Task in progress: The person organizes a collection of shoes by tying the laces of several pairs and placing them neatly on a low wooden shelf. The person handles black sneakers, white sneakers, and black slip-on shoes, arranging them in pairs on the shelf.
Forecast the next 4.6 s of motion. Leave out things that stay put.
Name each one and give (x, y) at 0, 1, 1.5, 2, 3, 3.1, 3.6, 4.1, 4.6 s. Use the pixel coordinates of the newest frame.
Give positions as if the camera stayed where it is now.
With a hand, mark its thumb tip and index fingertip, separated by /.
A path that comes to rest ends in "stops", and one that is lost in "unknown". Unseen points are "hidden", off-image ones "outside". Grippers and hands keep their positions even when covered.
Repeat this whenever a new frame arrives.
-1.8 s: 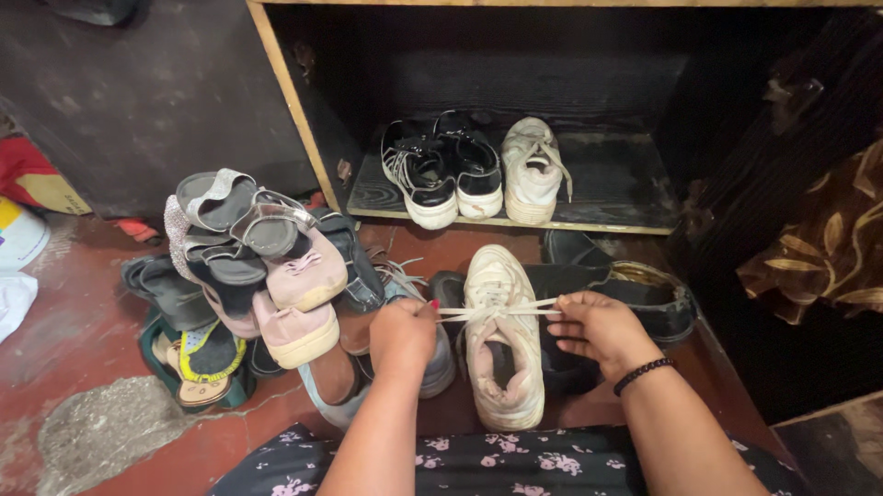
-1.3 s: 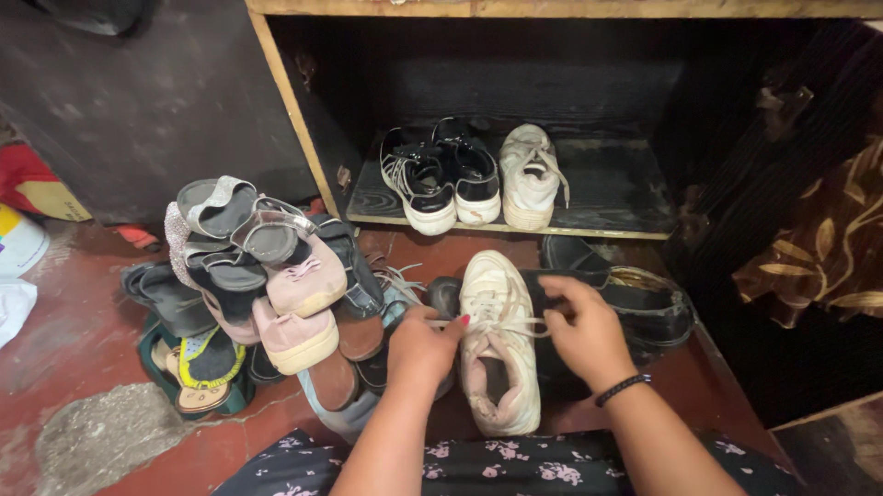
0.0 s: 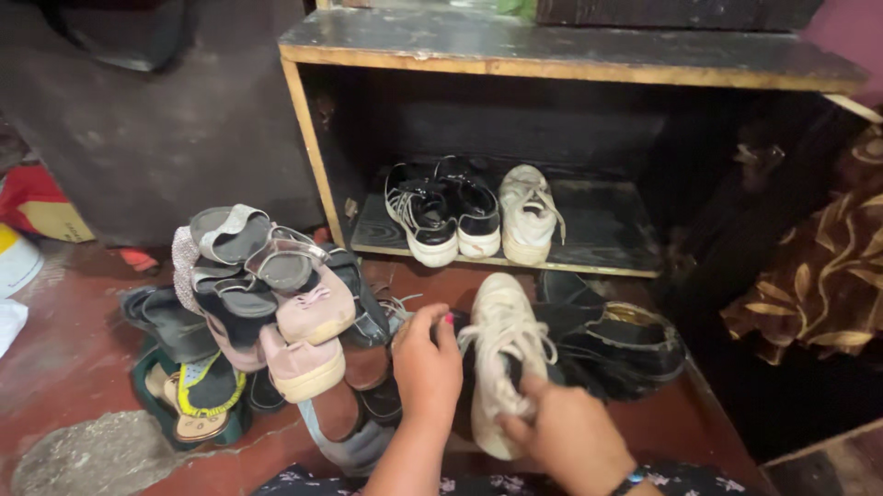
white sneaker: (506, 361) (630, 228) (625, 206) (632, 214) stops
white sneaker: (527, 215) (527, 215) (527, 215) (524, 213) (578, 204) stops
black loafer with strap: (531, 372) (531, 372) (531, 372) (531, 372) (531, 372) (531, 372) (531, 372) (531, 372) (509, 359)
worn black slip-on shoe: (610, 344) (610, 344) (610, 344) (610, 344) (610, 344) (610, 344) (610, 344) (610, 344) (593, 328)
left hand: (446, 321)/(444, 313) (480, 320)/(475, 312) (489, 325)/(486, 319) (494, 333)/(492, 325) (498, 333)/(499, 327) (497, 330)/(497, 325) (493, 321)/(493, 318) (414, 325)/(405, 316) (453, 329)/(451, 328)
right hand: (502, 422)/(523, 397) (641, 234)/(650, 214) (594, 233)/(605, 202) (526, 241)/(527, 212) (571, 251)/(568, 249) (564, 269)/(565, 264) (564, 338)/(584, 311) (558, 390)/(564, 337) (585, 360)/(577, 354)

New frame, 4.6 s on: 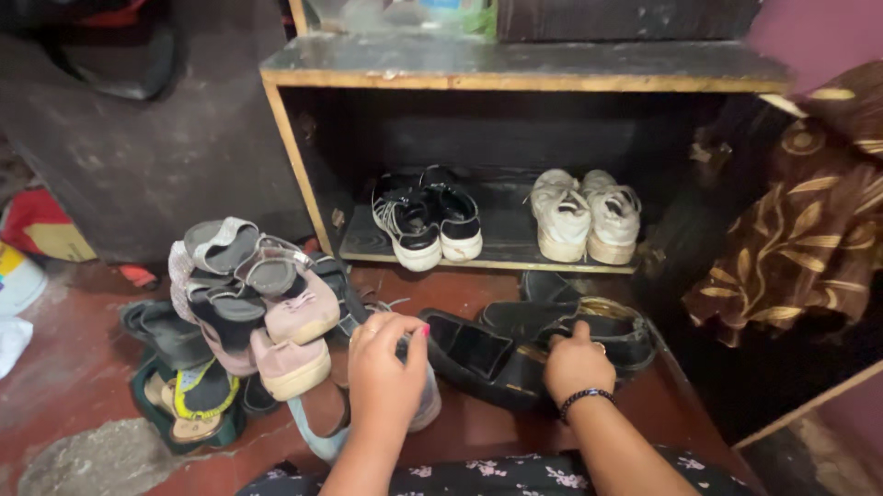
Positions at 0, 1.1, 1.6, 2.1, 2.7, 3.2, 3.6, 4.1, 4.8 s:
black loafer with strap: (490, 361) (525, 359) (508, 352) (527, 352) (516, 351) (516, 351) (518, 351) (538, 328) (465, 315)
worn black slip-on shoe: (568, 328) (605, 343) (579, 325) (594, 328) (600, 349) (600, 349) (574, 326) (601, 307) (522, 308)
left hand: (424, 332)/(422, 331) (448, 339)/(444, 339) (442, 333)/(437, 337) (434, 339)/(436, 341) (356, 346)/(360, 348) (423, 380)/(418, 351) (421, 373)/(420, 365) (440, 373)/(437, 367) (429, 351)/(386, 307)
right hand: (561, 358)/(555, 353) (581, 364)/(604, 364) (562, 346)/(581, 351) (581, 344)/(597, 349) (472, 404)/(474, 400) (466, 395)/(466, 385) (560, 366)/(609, 329) (613, 320)/(614, 297) (536, 346)/(530, 336)

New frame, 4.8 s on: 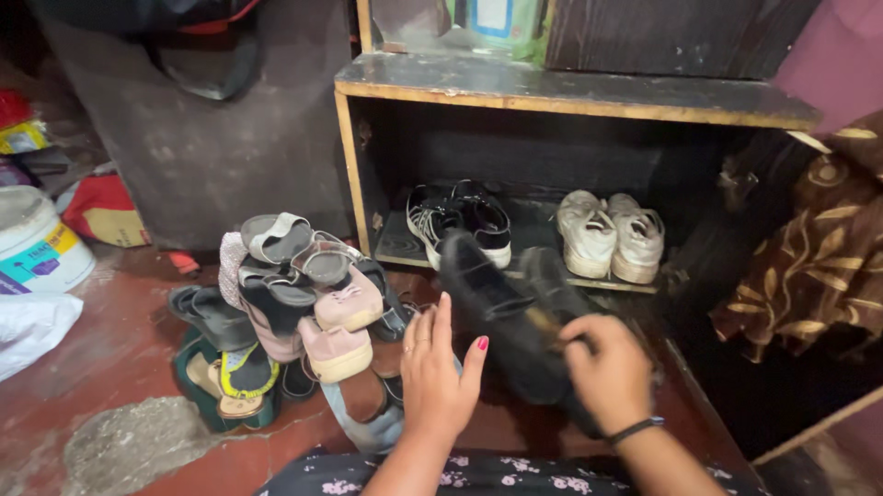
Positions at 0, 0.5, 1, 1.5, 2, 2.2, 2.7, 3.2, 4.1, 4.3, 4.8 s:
white sneaker: (636, 238) (636, 238) (636, 238) (628, 231) (620, 216) (632, 223) (631, 221) (629, 234) stops
pair of black sneakers with white soles: (458, 220) (458, 220) (458, 220) (458, 220) (458, 220) (458, 220) (458, 220) (456, 217) (508, 212) (508, 214) (512, 223)
black loafer with strap: (504, 314) (437, 316) stops
worn black slip-on shoe: (563, 310) (526, 351) stops
left hand: (481, 339)/(442, 296) (510, 376)/(499, 353) (487, 329)/(473, 304) (503, 333)/(492, 308) (508, 345)/(499, 320) (513, 351)/(502, 328) (513, 360)/(501, 337) (523, 363)/(509, 337) (528, 363)/(513, 340) (527, 362)/(513, 340) (493, 331)/(481, 330)
right hand: (575, 346)/(569, 336) (546, 331)/(542, 324) (589, 274)/(579, 255) (590, 280)/(620, 254) (593, 258)/(603, 217) (583, 255)/(588, 225) (587, 243)/(616, 223) (451, 259)/(445, 220) (487, 233)/(510, 221) (490, 244)/(505, 216) (559, 334)/(577, 320)

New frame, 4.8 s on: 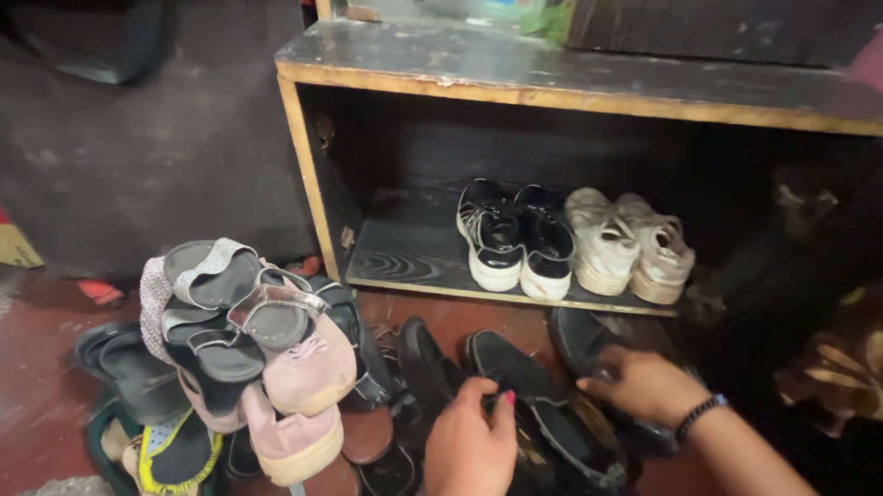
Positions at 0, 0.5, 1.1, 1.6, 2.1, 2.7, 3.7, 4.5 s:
black loafer with strap: (430, 379) (430, 379) (478, 400) (433, 331) stops
worn black slip-on shoe: (541, 411) (541, 411) (541, 411) (541, 411) (544, 404) (547, 395) (441, 255) (437, 236)
worn black slip-on shoe: (596, 351) (596, 351) (630, 377) (644, 399) (502, 374) (461, 340) (386, 232) (386, 223)
left hand: (506, 402)/(490, 394) (555, 458)/(516, 480) (543, 481)/(527, 465) (579, 462)/(556, 444) (485, 396)/(475, 376) (428, 328)/(425, 334) (370, 258)/(355, 246) (376, 253)/(381, 253)
right hand: (585, 388)/(603, 364) (598, 462)/(596, 423) (603, 421)/(639, 416) (653, 401)/(678, 401) (555, 450)/(551, 401) (602, 459)/(620, 438) (419, 302)/(438, 295) (419, 270)/(421, 268)

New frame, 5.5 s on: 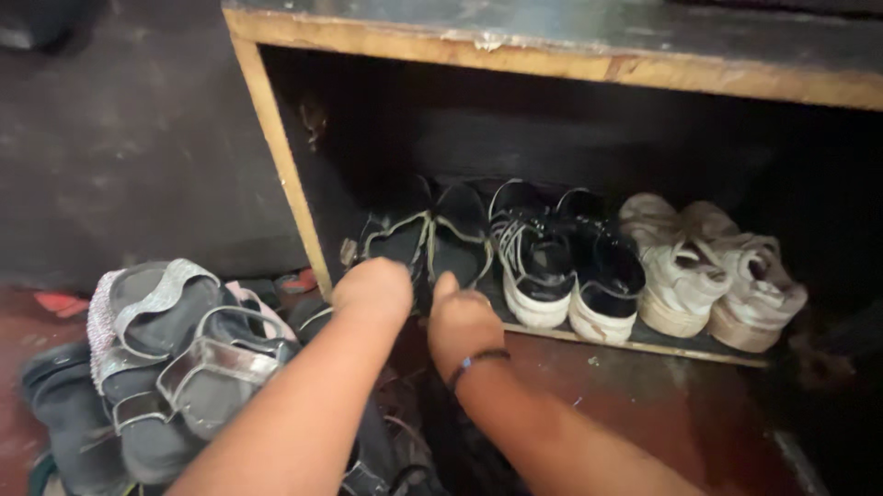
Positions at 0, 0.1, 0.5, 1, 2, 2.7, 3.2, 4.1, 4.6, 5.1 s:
black loafer with strap: (471, 461) (471, 461) (471, 461) (471, 461) outside outside outside outside outside outside
worn black slip-on shoe: (395, 237) (393, 237) (396, 231) (399, 240) (412, 271) stops
left hand: (391, 286)/(394, 283) (393, 279)/(395, 277) (400, 267)/(397, 249) (440, 318)/(449, 234) outside outside outside (445, 480)/outside (446, 481)/outside outside
right hand: (434, 313)/(451, 301) (443, 289)/(445, 287) (444, 276)/(450, 269) (481, 336)/(475, 260) outside (812, 454)/(754, 466) outside (803, 474)/(773, 479) (779, 456)/(768, 462) outside

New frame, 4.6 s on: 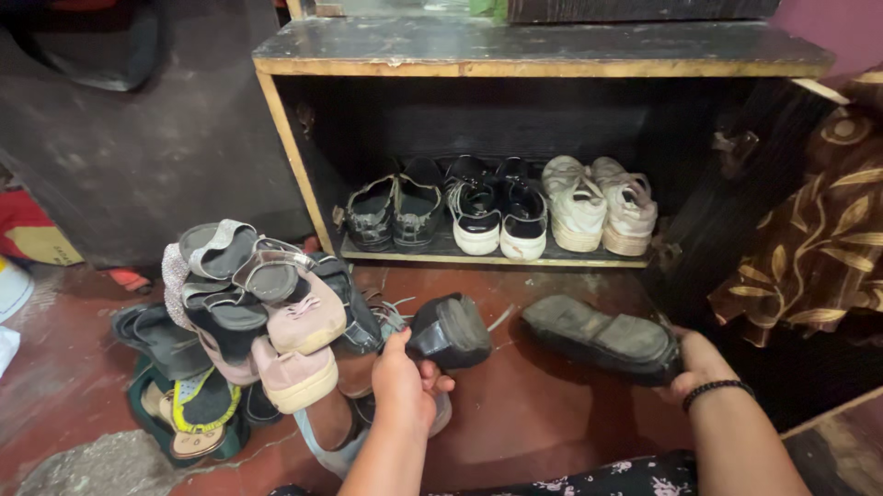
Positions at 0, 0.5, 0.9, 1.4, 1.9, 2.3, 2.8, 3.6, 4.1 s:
black loafer with strap: (448, 332) (460, 268) (370, 163) (370, 183) stops
black loafer with strap: (602, 339) (589, 345) (572, 303) (567, 276) (599, 275) (560, 284) (347, 212) (342, 177) (336, 165)
left hand: (404, 331)/(420, 338) (492, 321)/(461, 320) (387, 214)/(371, 204) (365, 199)/(344, 192) (405, 251)/(389, 211) (428, 244)/(403, 225) (358, 248)/(340, 225) (312, 214)/(310, 200) (308, 221)/(307, 202)
right hand: (656, 324)/(648, 329) (604, 354)/(604, 349) (573, 331)/(580, 328) (560, 336)/(568, 324) (557, 341)/(561, 319) (546, 337)/(550, 303) (454, 267)/(469, 235) (397, 200)/(396, 175) (373, 223)/(411, 162)

